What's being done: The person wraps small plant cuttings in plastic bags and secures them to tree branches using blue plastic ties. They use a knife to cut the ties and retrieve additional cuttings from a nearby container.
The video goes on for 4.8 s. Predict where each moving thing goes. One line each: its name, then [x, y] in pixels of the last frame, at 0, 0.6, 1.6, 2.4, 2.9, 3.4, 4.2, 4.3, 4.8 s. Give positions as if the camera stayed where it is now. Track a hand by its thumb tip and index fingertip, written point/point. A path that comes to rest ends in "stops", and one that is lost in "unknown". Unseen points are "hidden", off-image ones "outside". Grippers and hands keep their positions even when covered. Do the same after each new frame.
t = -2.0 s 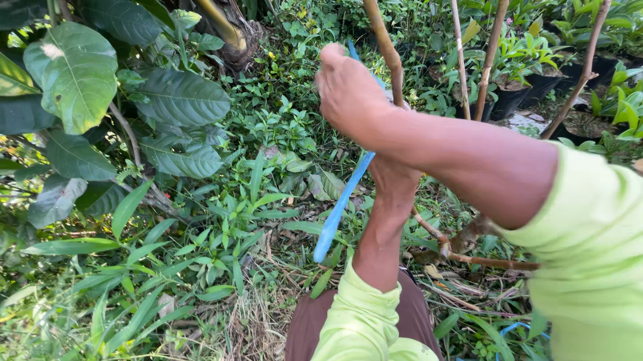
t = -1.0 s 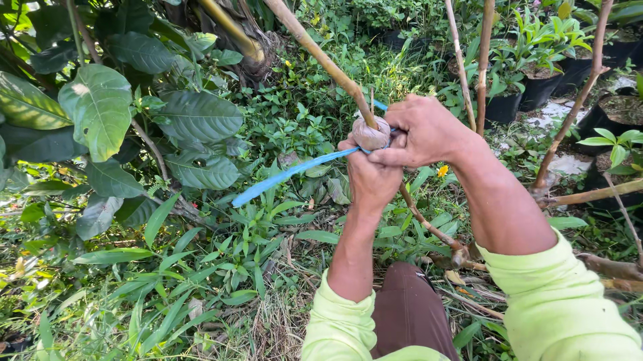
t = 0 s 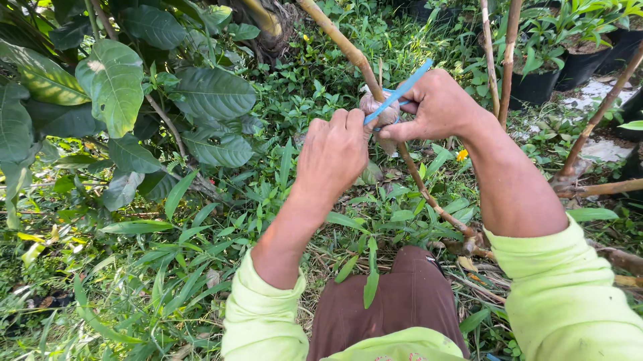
blue plastic tie strip: [382, 108] [379, 117] [368, 120] [368, 118] [395, 144] [386, 137] [398, 134] [403, 129] [398, 140]
left hand: [366, 124]/[358, 120] [367, 130]/[354, 134] [353, 141]/[343, 152] [352, 142]/[347, 152] [393, 164]/[396, 141] [413, 160]/[419, 160] [390, 134]/[378, 138] [407, 135]/[386, 144] [391, 143]/[385, 146]
right hand: [392, 137]/[393, 118] [391, 82]/[410, 98] [401, 71]/[420, 90] [409, 68]/[424, 90] [411, 150]/[405, 145] [392, 158]/[388, 147] [394, 153]/[395, 141] [396, 154]/[397, 146] [415, 155]/[410, 140]

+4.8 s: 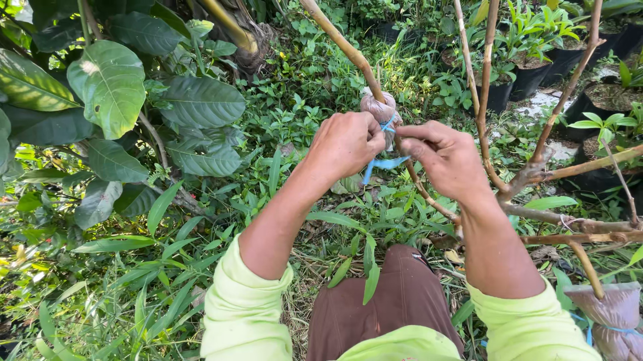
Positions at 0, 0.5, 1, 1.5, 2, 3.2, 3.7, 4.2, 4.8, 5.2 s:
blue plastic tie strip: [388, 132] [398, 128] [407, 130] [393, 110] [395, 136] [391, 116] [387, 120] [384, 119] [390, 123] [388, 126]
left hand: [381, 135]/[375, 140] [396, 133]/[395, 128] [378, 134]/[383, 112] [396, 123]/[392, 128] [392, 135]/[384, 132] [386, 116]/[364, 128] [380, 126]/[357, 138] [371, 126]/[358, 137] [389, 138]/[391, 126] [387, 136]/[383, 127]
right hand: [404, 144]/[398, 131] [409, 136]/[412, 126] [392, 115]/[386, 106] [394, 136]/[407, 122] [409, 135]/[421, 148] [399, 120]/[412, 112] [400, 120]/[423, 115] [401, 122]/[413, 114] [406, 134]/[413, 123] [392, 122]/[388, 117]

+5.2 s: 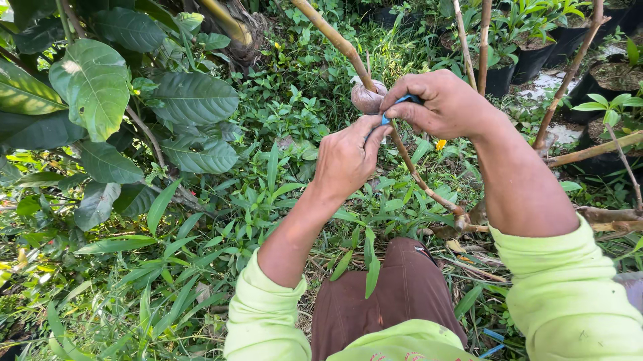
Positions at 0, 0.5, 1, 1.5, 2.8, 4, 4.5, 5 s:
blue plastic tie strip: [387, 118] [387, 109] [390, 116] [393, 126] [380, 108] [401, 101] [390, 105] [386, 110]
left hand: [386, 129]/[382, 119] [391, 124]/[389, 115] [392, 129]/[390, 124] [393, 135]/[387, 131] [364, 112]/[356, 125] [417, 119]/[378, 87] [392, 120]/[359, 99] [375, 103]/[354, 134]
right hand: [391, 113]/[387, 108] [405, 89]/[426, 53] [405, 135]/[415, 126] [412, 135]/[432, 129] [399, 67]/[422, 84] [410, 41]/[426, 59] [419, 54]/[441, 75] [397, 69]/[425, 87]

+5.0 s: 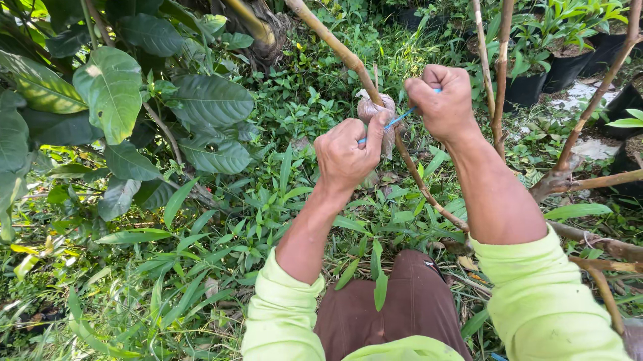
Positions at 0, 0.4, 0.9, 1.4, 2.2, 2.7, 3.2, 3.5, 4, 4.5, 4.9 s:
blue plastic tie strip: [396, 121] [391, 120] [393, 116] [402, 122] [390, 115] [388, 102] [386, 88] [403, 99] [416, 99] stops
dark-bladed knife: hidden hidden hidden hidden outside outside outside outside [486, 248] [404, 133] [403, 120]
left hand: [384, 114]/[360, 145] [372, 117]/[361, 137] [369, 114]/[362, 133] [390, 121]/[363, 100] [418, 144]/[403, 146] [432, 154]/[424, 160] [381, 114]/[379, 113] [388, 117]/[386, 116] [390, 121]/[381, 121] [381, 110]/[388, 100] [394, 115]/[385, 107]
right hand: [409, 79]/[438, 99] [411, 76]/[437, 93] [422, 72]/[443, 87] [437, 116]/[456, 136] [391, 274]/[400, 262] outside unknown

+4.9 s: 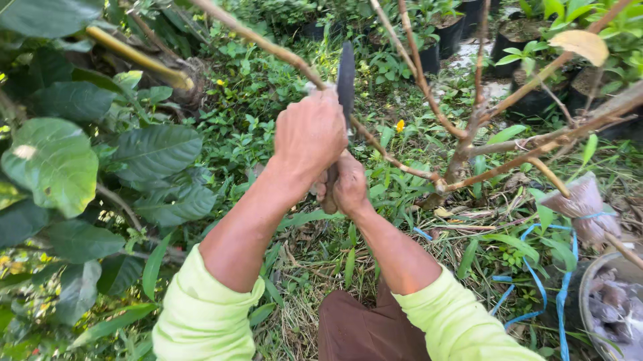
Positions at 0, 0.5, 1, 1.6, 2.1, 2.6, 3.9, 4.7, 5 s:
dark-bladed knife: [344, 115] [337, 66] [506, 258] outside outside [494, 276] [494, 276] [494, 276] [490, 281]
small soil-filled plastic bag: hidden hidden hidden hidden hidden hidden [529, 300] [402, 165] [396, 161]
left hand: [337, 107]/[328, 105] [397, 92]/[382, 101] [353, 254]/[354, 230] [403, 298]/[410, 286] [406, 298]/[404, 292] [405, 290]/[398, 288] [507, 272]/[502, 248] [383, 165]/[391, 149] [401, 161]/[391, 148]
right hand: [342, 149]/[324, 161] [337, 154]/[332, 145] [504, 292]/[498, 295] outside outside [596, 327]/[596, 328] [545, 311]/[546, 291] [507, 276]/[507, 271] [509, 338]/[511, 318]

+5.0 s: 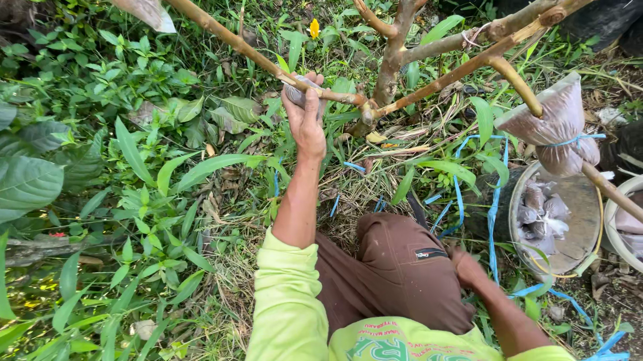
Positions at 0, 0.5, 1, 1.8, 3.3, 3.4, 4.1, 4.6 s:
dark-bladed knife: [419, 215] [418, 232] [341, 174] [298, 214] [286, 203] [292, 207] [290, 207] [330, 203]
small soil-filled plastic bag: [301, 95] [277, 136] [261, 201] [255, 220] [283, 211] [285, 213] [290, 213] [292, 210]
left hand: [306, 95]/[293, 77] [273, 133]/[273, 119] [221, 199]/[253, 179] [216, 222]/[258, 201] [247, 211]/[285, 196] [247, 210]/[286, 195] [259, 213]/[289, 197] [275, 207]/[289, 200]
right hand: [436, 268]/[439, 248] [423, 267]/[429, 249] [361, 216]/[354, 206] [318, 248]/[312, 230] [310, 241]/[316, 232] [311, 241]/[317, 233] [312, 238]/[316, 228] [349, 234]/[344, 230]

